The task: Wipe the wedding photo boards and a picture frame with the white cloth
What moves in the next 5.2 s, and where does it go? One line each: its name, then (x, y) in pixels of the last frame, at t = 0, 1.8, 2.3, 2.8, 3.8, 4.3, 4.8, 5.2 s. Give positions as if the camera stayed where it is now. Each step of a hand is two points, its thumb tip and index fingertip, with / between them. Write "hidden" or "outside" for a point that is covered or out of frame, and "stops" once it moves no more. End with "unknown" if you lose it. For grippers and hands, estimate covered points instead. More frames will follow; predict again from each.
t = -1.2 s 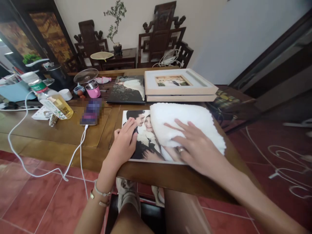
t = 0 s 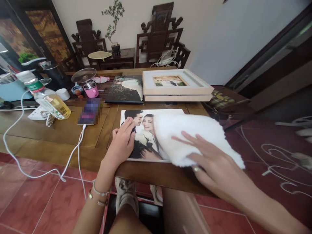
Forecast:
white cloth: (196, 138) hidden hidden hidden outside (202, 111) (216, 152) (195, 112)
wedding photo board with white back and wooden stand: (152, 135) (242, 148) (194, 132) (165, 138) (156, 136) stops

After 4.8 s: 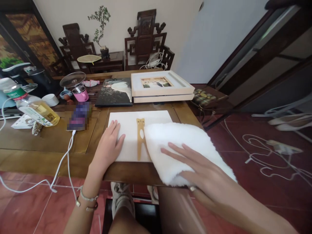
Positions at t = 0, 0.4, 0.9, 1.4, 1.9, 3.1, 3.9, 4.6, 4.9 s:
white cloth: (185, 151) (169, 113) (183, 158) (166, 119) (171, 143) (157, 117) (151, 116) (146, 129) (145, 118)
left hand: (124, 135)/(123, 123) (125, 134)/(124, 123) (120, 136)/(119, 125) (121, 135)/(119, 125) (117, 137)/(116, 126) (120, 135)/(119, 125) (120, 136)/(120, 125) (115, 136)/(117, 126) (114, 136)/(115, 126)
right hand: (195, 181)/(174, 181) (166, 130)/(154, 128) (193, 184)/(175, 187) (164, 136)/(154, 136) (177, 166)/(164, 167) (150, 134)/(140, 130) (146, 131)/(135, 129) (150, 146)/(132, 146) (141, 134)/(129, 131)

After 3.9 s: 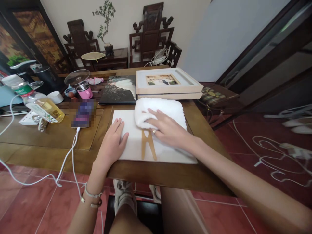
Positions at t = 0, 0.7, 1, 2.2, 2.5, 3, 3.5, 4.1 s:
white cloth: (160, 113) (155, 126) (154, 115) (158, 156) (152, 137) (152, 131) (153, 128) (145, 157)
left hand: (127, 134)/(127, 122) (121, 133)/(124, 123) (120, 133)/(122, 124) (118, 132)/(122, 122) (117, 133)/(122, 123) (118, 133)/(122, 123) (119, 133)/(123, 123) (112, 128)/(117, 115)
right hand: (155, 129)/(143, 127) (159, 145)/(140, 144) (149, 133)/(137, 129) (145, 182)/(136, 178) (159, 161)/(137, 160) (141, 151)/(130, 146) (151, 150)/(134, 146) (144, 188)/(130, 187)

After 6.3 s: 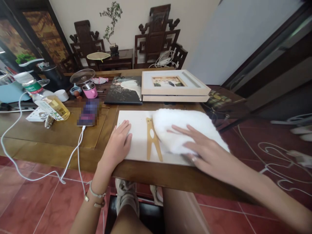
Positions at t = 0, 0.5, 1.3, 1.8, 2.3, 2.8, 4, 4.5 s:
white cloth: (188, 131) (191, 142) (192, 148) (182, 118) (195, 140) (189, 133) hidden (180, 115)
right hand: (187, 153)/(182, 157) (199, 161)/(194, 167) (200, 176)/(190, 183) (178, 135)/(168, 135) (202, 161)/(186, 165) (195, 154)/(177, 157) unknown

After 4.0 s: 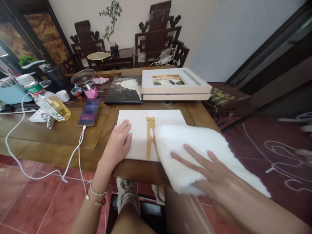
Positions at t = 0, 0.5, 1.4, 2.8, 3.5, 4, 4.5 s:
white cloth: hidden (181, 114) (184, 121) (198, 146) (192, 138) (190, 134) (188, 130)

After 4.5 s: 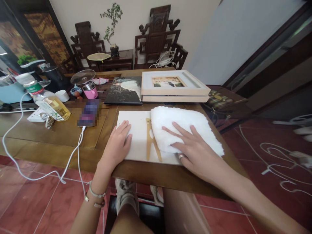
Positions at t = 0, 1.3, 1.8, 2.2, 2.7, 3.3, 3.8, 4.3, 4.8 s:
white cloth: (184, 130) (187, 134) (187, 137) (186, 133) (185, 132) (195, 156) (176, 122) (168, 147) (166, 129)
right hand: (185, 152)/(169, 152) (185, 159)/(169, 155) (184, 160)/(170, 158) (182, 155)/(169, 154) (182, 153)/(170, 153) (200, 184)/(182, 186) (172, 141)/(157, 139) (178, 180)/(154, 177) (161, 152)/(145, 147)

